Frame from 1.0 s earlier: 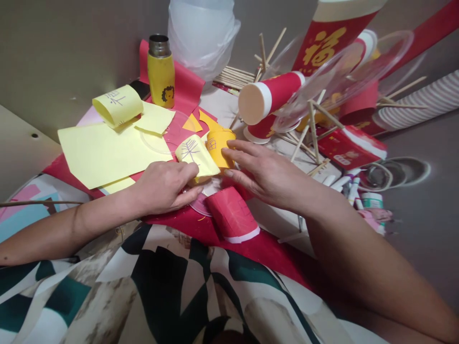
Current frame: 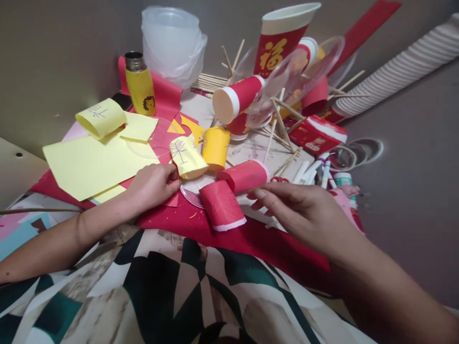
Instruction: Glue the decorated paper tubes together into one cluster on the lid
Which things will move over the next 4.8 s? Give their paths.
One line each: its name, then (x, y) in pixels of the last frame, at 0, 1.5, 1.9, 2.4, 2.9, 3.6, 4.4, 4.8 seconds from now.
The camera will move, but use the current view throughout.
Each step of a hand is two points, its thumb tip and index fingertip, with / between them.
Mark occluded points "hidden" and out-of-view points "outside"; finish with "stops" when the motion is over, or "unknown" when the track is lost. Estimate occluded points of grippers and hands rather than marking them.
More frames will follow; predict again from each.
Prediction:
cluster of red and yellow paper tubes on a clear lid: (217, 178) (214, 181) (214, 181) (219, 180) (216, 179) (221, 181) (228, 181) (229, 182)
pale yellow paper tube with a written character: (101, 118) (171, 194) (175, 192) (180, 193) (184, 195) (187, 195) (190, 184) (188, 179)
left hand: (178, 181)/(170, 185) (173, 208)/(178, 193) (179, 213)/(190, 197) (182, 217)/(197, 206) (181, 216)/(193, 210) (190, 206)/(202, 195) (177, 203)/(188, 207) (179, 200)/(185, 204)
right hand: (254, 191)/(248, 202) (241, 231)/(237, 234) (266, 203)/(259, 204) (228, 169)/(221, 151) (206, 184)/(192, 179) (202, 172)/(188, 170) (256, 164)/(238, 151) (277, 192)/(279, 170)

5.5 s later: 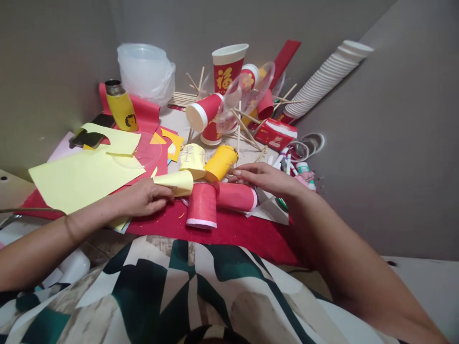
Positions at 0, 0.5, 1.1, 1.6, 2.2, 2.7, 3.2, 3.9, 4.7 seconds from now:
cluster of red and yellow paper tubes on a clear lid: (209, 183) (199, 182) (200, 189) (212, 174) (217, 174) (215, 175) (211, 184) (219, 169) (206, 179)
pale yellow paper tube with a written character: (174, 183) (161, 180) (160, 186) (164, 166) (167, 162) (131, 159) stops
left hand: (165, 202)/(172, 207) (152, 198)/(160, 206) (149, 203)/(155, 212) (149, 190)/(172, 187) (164, 180)/(177, 135) (141, 154)/(135, 137) (148, 142)/(143, 126) (185, 151)/(179, 129) (196, 172)/(196, 171)
right hand: (227, 176)/(226, 180) (218, 180)/(216, 183) (216, 188)/(219, 186) (225, 177)/(220, 165) (226, 179)/(222, 172) (226, 178)/(223, 168) (225, 180)/(225, 176) (236, 169)/(234, 159) (264, 151)/(265, 150)

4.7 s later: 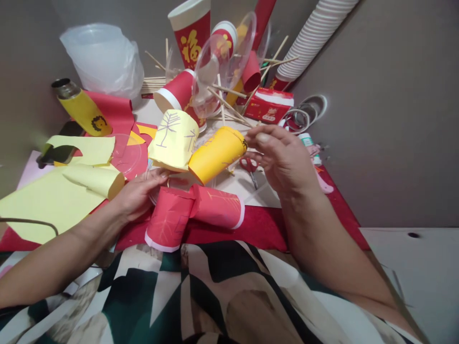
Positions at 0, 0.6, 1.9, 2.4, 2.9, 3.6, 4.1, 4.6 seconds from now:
cluster of red and yellow paper tubes on a clear lid: (189, 181) (186, 184) (185, 184) (186, 187) (184, 186) (185, 188) stops
left hand: (175, 176)/(177, 172) (174, 175)/(173, 173) (171, 176)/(174, 169) (172, 178)/(172, 177) (171, 176)/(174, 175) (170, 175)/(174, 177) (166, 176)/(164, 176) (166, 175)/(167, 174)
right hand: (248, 138)/(251, 135) (230, 169)/(235, 161) (220, 186)/(209, 161) (222, 181)/(206, 159) (190, 148)/(207, 148) (210, 189)/(190, 131) (208, 199)/(198, 182) (207, 198)/(193, 182)

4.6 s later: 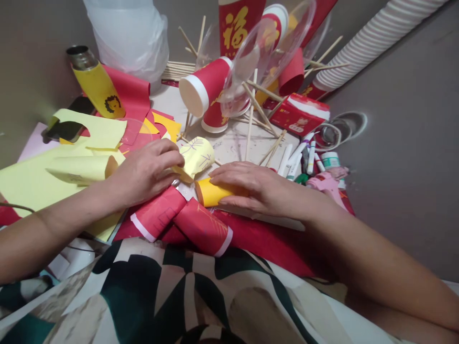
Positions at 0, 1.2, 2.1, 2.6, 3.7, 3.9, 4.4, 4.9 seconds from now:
cluster of red and yellow paper tubes on a clear lid: (193, 190) (191, 192) (194, 195) (198, 195) (197, 176) (195, 175) (193, 184) (191, 193)
left hand: (178, 173)/(179, 172) (174, 152)/(176, 153) (171, 170)/(170, 174) (172, 162)/(177, 166) (182, 143)/(188, 145) (180, 143)/(185, 144) (183, 158)/(185, 161) (179, 173)/(186, 156)
right hand: (220, 206)/(206, 185) (217, 195)/(206, 185) (215, 209)/(206, 194) (217, 213)/(208, 195) (227, 188)/(216, 176) (216, 199)/(209, 178) (210, 201)/(203, 185) (211, 204)/(198, 188)

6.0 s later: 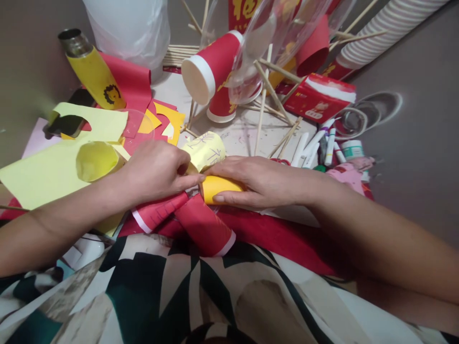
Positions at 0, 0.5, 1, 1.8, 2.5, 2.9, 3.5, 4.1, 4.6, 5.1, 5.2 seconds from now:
cluster of red and yellow paper tubes on a clear lid: (197, 189) (196, 190) (194, 191) (193, 191) (195, 192) (196, 193) (195, 192) (201, 189) (203, 187) (205, 183) (204, 183)
left hand: (199, 178)/(181, 180) (193, 162)/(185, 174) (195, 156)/(192, 164) (200, 154)/(195, 159) (199, 172)/(188, 181) (199, 175)/(190, 186) (173, 152)/(180, 159) (173, 160)/(177, 164) (182, 155)/(183, 156) (188, 149)/(190, 155) (187, 149)/(190, 157)
right hand: (212, 201)/(203, 184) (211, 201)/(203, 186) (209, 203)/(204, 189) (209, 203)/(203, 190) (208, 204)/(206, 191) (213, 187)/(214, 186) (198, 172)/(183, 153) (201, 168)/(186, 155) (204, 175)/(186, 146) (207, 174)/(186, 141) (205, 177)/(184, 148)

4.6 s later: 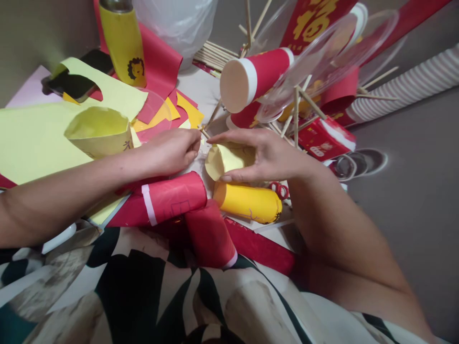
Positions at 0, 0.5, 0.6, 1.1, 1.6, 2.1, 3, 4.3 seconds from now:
cluster of red and yellow paper tubes on a clear lid: (211, 192) (217, 188) (216, 188) (210, 189) (209, 192) (208, 190) (206, 188) (223, 167)
left hand: (196, 154)/(195, 154) (206, 148)/(208, 156) (203, 148)/(206, 157) (207, 145)/(209, 154) (208, 150)/(208, 161) (208, 146)/(207, 154) (209, 145)/(210, 150) (197, 127)/(199, 127)
right hand: (220, 180)/(206, 145) (226, 181)/(209, 141) (224, 184)/(206, 147) (224, 182)/(206, 144) (222, 188)/(207, 165) (217, 186)/(203, 162) (216, 188)/(204, 154) (345, 191)/(331, 187)

